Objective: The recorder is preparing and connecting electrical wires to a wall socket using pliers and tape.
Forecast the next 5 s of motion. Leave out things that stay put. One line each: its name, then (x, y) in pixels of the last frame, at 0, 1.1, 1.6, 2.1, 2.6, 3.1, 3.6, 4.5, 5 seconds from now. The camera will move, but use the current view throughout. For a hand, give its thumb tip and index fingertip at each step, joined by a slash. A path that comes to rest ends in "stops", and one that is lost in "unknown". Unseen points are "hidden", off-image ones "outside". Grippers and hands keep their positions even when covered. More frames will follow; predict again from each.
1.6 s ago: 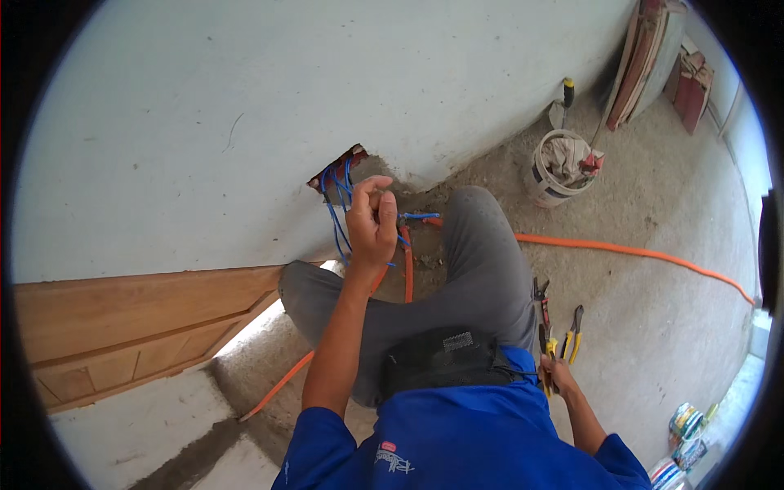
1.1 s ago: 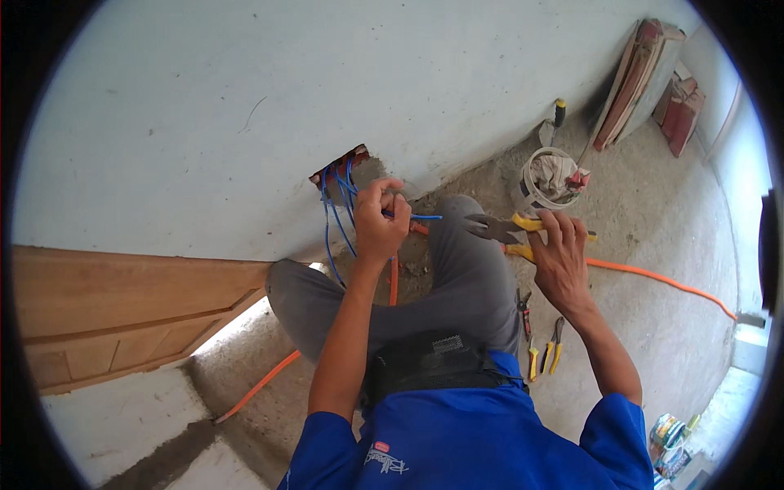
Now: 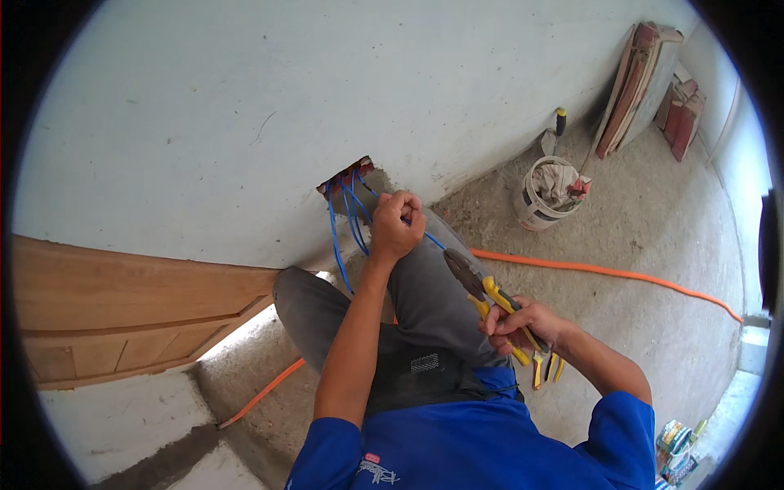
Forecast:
large yellow-handled combination pliers: (485, 294) (553, 354) (524, 260) (501, 230) (479, 287) (476, 297) (484, 309) (560, 350) (502, 316)
left hand: (416, 209)/(415, 206) (407, 208)/(406, 206) (415, 198)/(414, 194) (415, 198)/(414, 194) (418, 206)/(409, 206) (416, 207)/(404, 209) (420, 210)/(406, 211) (419, 201)/(412, 201) (407, 200)/(402, 195)
right hand: (507, 314)/(504, 307) (549, 378)/(550, 362) (546, 277)/(543, 256) (533, 240)/(526, 218) (494, 323)/(493, 315) (493, 339)/(495, 327) (500, 354)/(501, 341) (564, 385)/(554, 362) (539, 360)/(499, 331)

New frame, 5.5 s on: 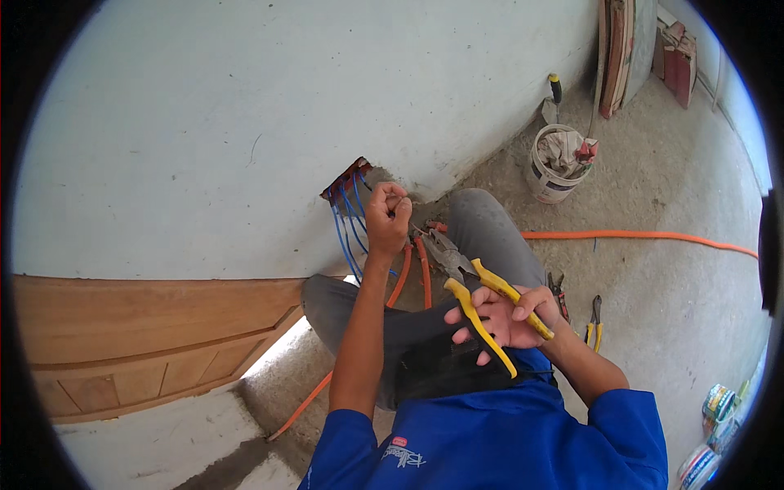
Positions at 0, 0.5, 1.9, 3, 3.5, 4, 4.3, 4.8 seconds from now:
large yellow-handled combination pliers: (466, 277) (474, 274) (519, 263) (589, 298) stops
blue electrical wires: (352, 211) (354, 209) (358, 216) (358, 216) (380, 218) (380, 206) (416, 207) (426, 200)
left hand: (407, 198)/(402, 194) (413, 203)/(411, 198) (431, 206)/(429, 189) (335, 222)/(335, 220) (377, 197)/(363, 188) (376, 209)/(363, 206) (409, 198)/(408, 189) (416, 189)/(411, 189)
right hand: (522, 315)/(477, 301) (504, 309)/(493, 294) (534, 288)/(526, 264) (533, 239)/(532, 232) (410, 237)/(410, 225) (436, 213)/(430, 208) (448, 207)/(445, 202) (457, 186)/(454, 208)

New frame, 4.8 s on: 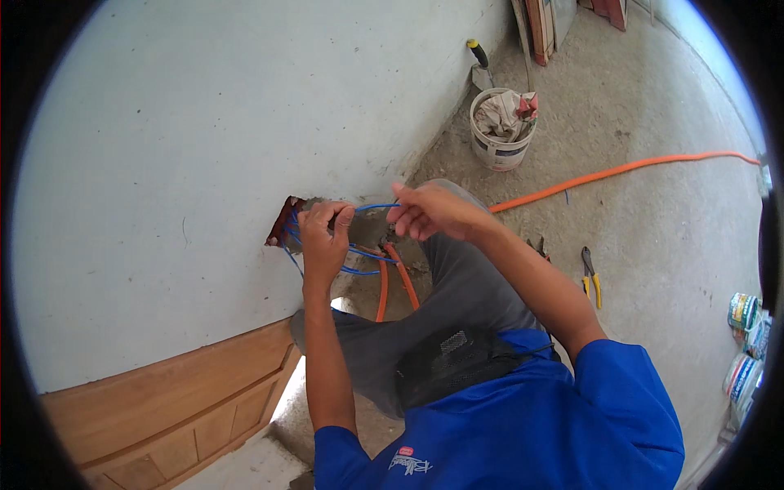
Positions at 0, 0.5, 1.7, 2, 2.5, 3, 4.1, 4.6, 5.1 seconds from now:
red and black wire stripper: (539, 250) (539, 250) (539, 250) (550, 259) (550, 227) (387, 231) (368, 230) (370, 227) (382, 223)
blue electrical wires: (358, 220) (341, 218) (348, 204) (363, 202) (305, 237) (300, 242) (300, 247) (297, 247) (305, 242)
left hand: (353, 208)/(350, 209) (326, 205)/(327, 207) (340, 199)/(333, 201) (360, 193)/(355, 190) (355, 193)/(353, 192) (364, 192)/(363, 191) (367, 198)/(367, 197) (364, 197)/(364, 197) (378, 204)/(367, 205)
right hand: (393, 192)/(398, 214) (477, 169)/(476, 165) (552, 258)/(566, 248) (548, 269)/(560, 265) (539, 238)/(542, 227) (417, 241)/(397, 232) (405, 239)/(392, 233) (403, 239)/(399, 233) (404, 233)/(408, 221)

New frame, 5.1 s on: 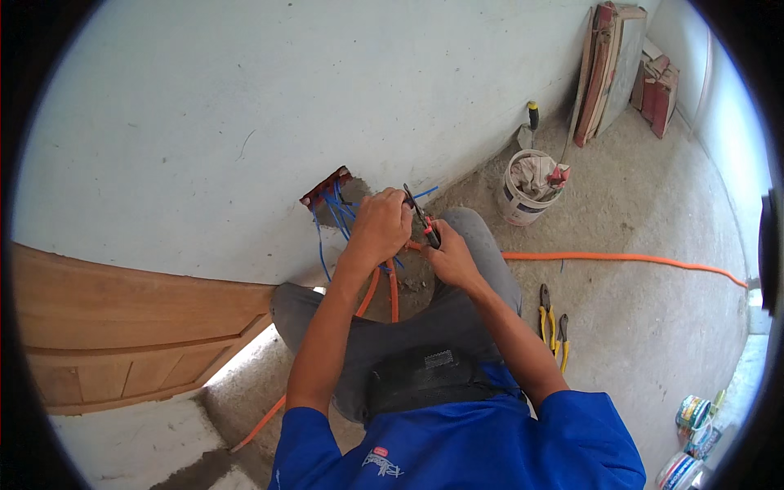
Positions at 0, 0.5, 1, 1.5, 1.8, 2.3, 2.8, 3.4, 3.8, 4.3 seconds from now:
large yellow-handled combination pliers: (546, 315) (546, 315) (546, 315) (546, 315) (547, 314) (546, 303) (498, 232) (476, 227) (471, 252) (462, 311)
red and black wire stripper: (424, 222) (422, 224) (417, 224) (524, 282) (521, 329) (521, 329) (521, 329) hidden hidden hidden
blue electrical wires: (342, 213) (335, 207) (338, 201) (362, 208) (353, 217) (340, 217) (337, 217) (337, 218) (338, 215) (342, 212)
left hand: (414, 208)/(401, 206) (424, 225)/(381, 219) (410, 221)/(373, 220) (374, 201)/(374, 201) (384, 220)/(381, 221) (400, 226)/(387, 236) (398, 227)/(389, 234) (398, 229)/(389, 236) (393, 213)/(374, 238) (395, 216)/(377, 238)
right hand: (422, 243)/(428, 234) (416, 248)/(416, 234) (404, 243)/(408, 227) (502, 294)/(522, 286) (526, 323)/(540, 316) (540, 308)/(539, 302) (520, 243)/(510, 223) (507, 232)/(493, 210) (505, 272)/(489, 253) (476, 358)/(460, 354)

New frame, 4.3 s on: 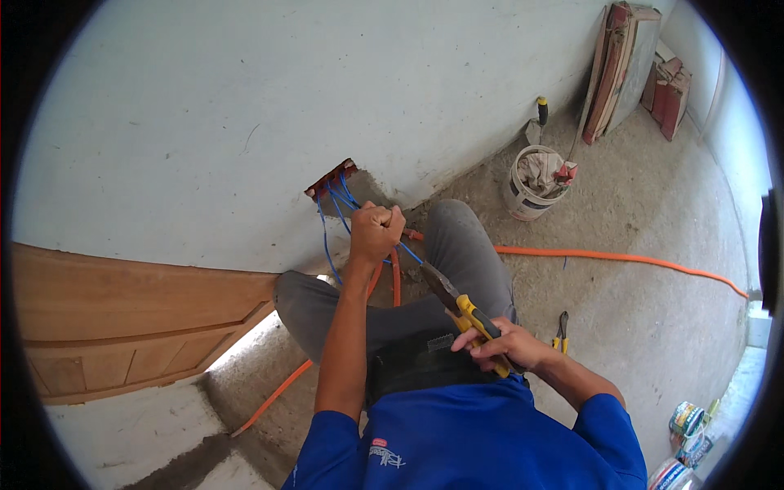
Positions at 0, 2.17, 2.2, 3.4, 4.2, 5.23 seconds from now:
large yellow-handled combination pliers: (461, 309) (459, 309) (459, 310) (479, 328) (501, 365) (463, 331)
left hand: (398, 209)/(379, 230) (398, 204)/(384, 226) (399, 205)/(385, 226) (405, 205)/(388, 224) (380, 201)/(370, 219) (373, 204)/(355, 229)
right hand: (473, 354)/(458, 349) (479, 362)/(470, 355) (478, 364)/(470, 357) (489, 389)/(486, 382) (510, 419)/(506, 411) (515, 381)/(473, 368)

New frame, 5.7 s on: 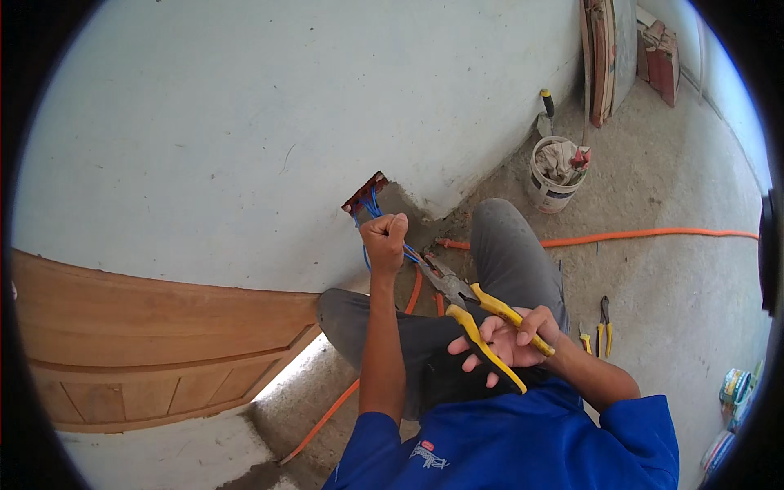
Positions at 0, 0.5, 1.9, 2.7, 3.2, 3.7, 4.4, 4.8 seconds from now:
large yellow-handled combination pliers: (469, 304) (480, 296) (476, 301) (583, 313) (581, 308) (575, 299) stops
blue electrical wires: (370, 211) (372, 211) (376, 213) (388, 233) (382, 231) (387, 225) (386, 226) (378, 222)
left hand: (401, 214)/(390, 242) (415, 222)/(396, 242) (410, 221)/(395, 244) (362, 243)/(357, 234) (356, 231)/(361, 229) (360, 230)/(366, 228) (369, 224)/(379, 218) (373, 227)/(382, 218)
right hand: (529, 338)/(489, 336) (506, 345)/(492, 326) (509, 338)/(494, 310) (579, 328)/(588, 317) (453, 217)/(452, 203) (435, 198)/(436, 204) (400, 213)/(396, 223) (389, 224)/(387, 227)

